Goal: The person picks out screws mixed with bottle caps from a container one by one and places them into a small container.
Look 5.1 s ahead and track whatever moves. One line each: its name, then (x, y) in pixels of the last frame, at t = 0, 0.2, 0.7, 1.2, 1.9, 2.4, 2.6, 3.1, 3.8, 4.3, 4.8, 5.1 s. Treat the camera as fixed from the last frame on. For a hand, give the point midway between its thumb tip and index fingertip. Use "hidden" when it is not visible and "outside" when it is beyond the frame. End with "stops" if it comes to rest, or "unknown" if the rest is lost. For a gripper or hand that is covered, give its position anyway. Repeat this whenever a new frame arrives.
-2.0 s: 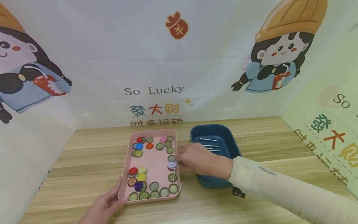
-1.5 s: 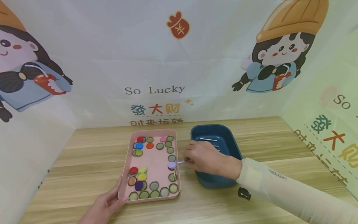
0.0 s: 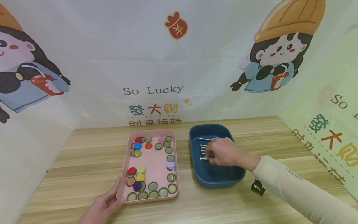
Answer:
right hand: (203, 155) (205, 156) (207, 156) (207, 157) (207, 157) (207, 159) (206, 159) (204, 158) (200, 158) (196, 157) (193, 157) (191, 158)

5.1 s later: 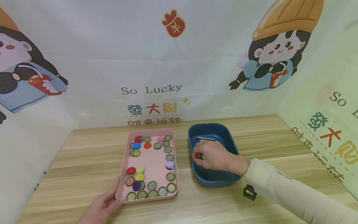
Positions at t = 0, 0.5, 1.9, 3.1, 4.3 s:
right hand: (190, 157) (183, 159) (168, 168) (168, 170) (162, 171)

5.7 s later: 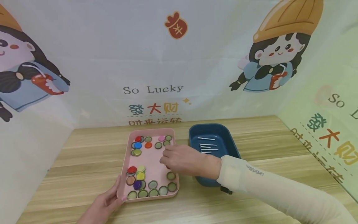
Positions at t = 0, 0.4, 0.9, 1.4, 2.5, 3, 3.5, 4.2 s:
silver screw: hidden hidden hidden (190, 157) (208, 158) (208, 161) (209, 163) (212, 165)
right hand: (163, 158) (169, 157) (174, 155) (184, 156) (202, 156) (204, 159) (204, 161) (207, 161)

